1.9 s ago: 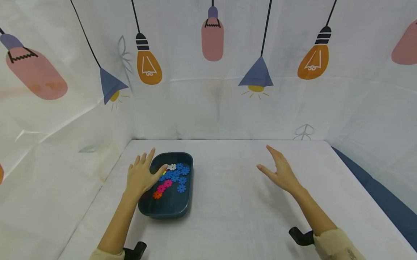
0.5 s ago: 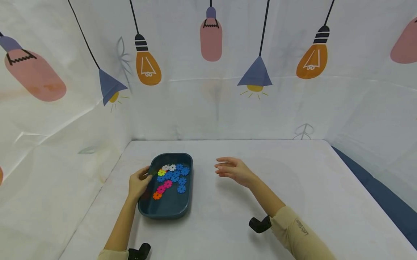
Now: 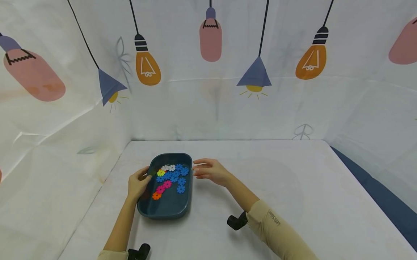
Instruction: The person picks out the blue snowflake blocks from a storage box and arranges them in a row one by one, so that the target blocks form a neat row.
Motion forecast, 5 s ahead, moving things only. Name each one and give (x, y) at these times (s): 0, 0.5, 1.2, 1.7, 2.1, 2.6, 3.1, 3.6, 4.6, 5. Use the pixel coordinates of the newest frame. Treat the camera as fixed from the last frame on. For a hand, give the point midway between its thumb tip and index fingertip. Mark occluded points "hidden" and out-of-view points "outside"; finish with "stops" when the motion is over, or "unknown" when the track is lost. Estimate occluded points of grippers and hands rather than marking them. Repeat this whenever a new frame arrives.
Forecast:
pink snowflake block: (167, 184) (167, 184) (167, 184) (167, 184) (167, 184) (167, 184) (167, 184) (167, 184) (167, 184) (158, 188)
right hand: (195, 168) (177, 171) (167, 177) (163, 182) (158, 191) (150, 202) (153, 195) (159, 191) (172, 177) (163, 183)

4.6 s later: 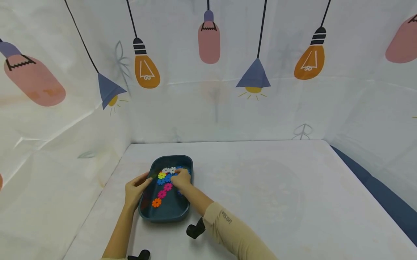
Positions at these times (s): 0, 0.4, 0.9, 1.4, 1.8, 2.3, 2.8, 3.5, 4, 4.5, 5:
blue snowflake block: hidden hidden (168, 194) (163, 197) (163, 207) (159, 210) (154, 214) (159, 186) (178, 173) (213, 173) (216, 179)
orange snowflake block: (156, 203) (156, 203) (156, 203) (156, 203) (154, 212) (151, 214) (153, 213) stops
pink snowflake block: (162, 194) (158, 198) (158, 199) (154, 200) (156, 203) stops
pink snowflake block: (167, 187) (158, 190) (160, 195) stops
right hand: (173, 179) (164, 185) (164, 184) (162, 192) (162, 203) (154, 221) (154, 215) (160, 186) (181, 173) (216, 174) (220, 180)

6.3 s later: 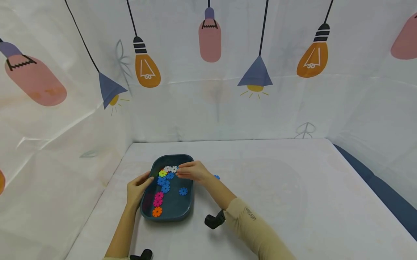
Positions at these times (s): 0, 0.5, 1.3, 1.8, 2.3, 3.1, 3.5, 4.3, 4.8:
blue snowflake block: (165, 188) (165, 188) (161, 187) (156, 190) (155, 199) (157, 203) (157, 203) (157, 203) (157, 214)
pink snowflake block: (158, 202) (158, 202) (158, 202) (158, 202) (158, 202) (158, 202) (158, 202) (158, 202) (153, 215)
right hand: (177, 170) (165, 183) (167, 182) (156, 186) (151, 191) (151, 188) (148, 191) (157, 195) (146, 207)

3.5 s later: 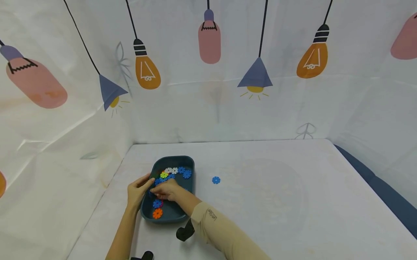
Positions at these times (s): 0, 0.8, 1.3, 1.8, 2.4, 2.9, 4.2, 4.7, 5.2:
blue snowflake block: hidden (158, 197) (156, 199) (153, 202) (165, 190) (190, 181) (227, 180) stops
blue snowflake block: (157, 204) (157, 204) (158, 216) stops
pink snowflake block: (158, 204) (158, 204) (153, 216) stops
right hand: (148, 192) (157, 196) (146, 208) (153, 203) (167, 190) (194, 180) (232, 180) stops

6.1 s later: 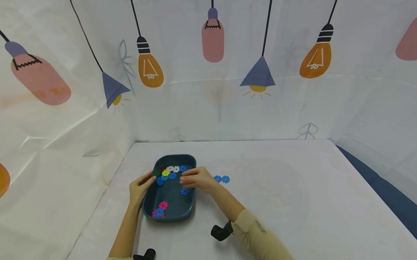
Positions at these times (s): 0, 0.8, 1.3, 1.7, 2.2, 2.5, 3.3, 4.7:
blue snowflake block: (160, 181) (160, 181) (158, 180) (159, 183) (159, 186) (166, 183) (209, 176) (237, 178)
right hand: (180, 178) (168, 181) (158, 180) (153, 189) (160, 186) (169, 183) (213, 177) (243, 179)

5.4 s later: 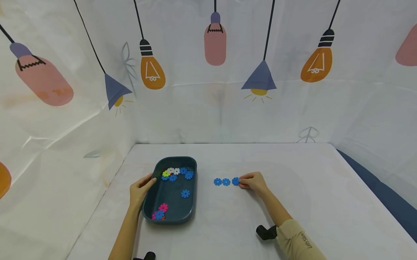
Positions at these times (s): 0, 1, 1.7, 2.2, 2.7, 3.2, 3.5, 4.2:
right hand: (241, 182) (240, 182) (232, 174) (194, 169) (164, 179) (162, 180) (167, 175) (156, 182)

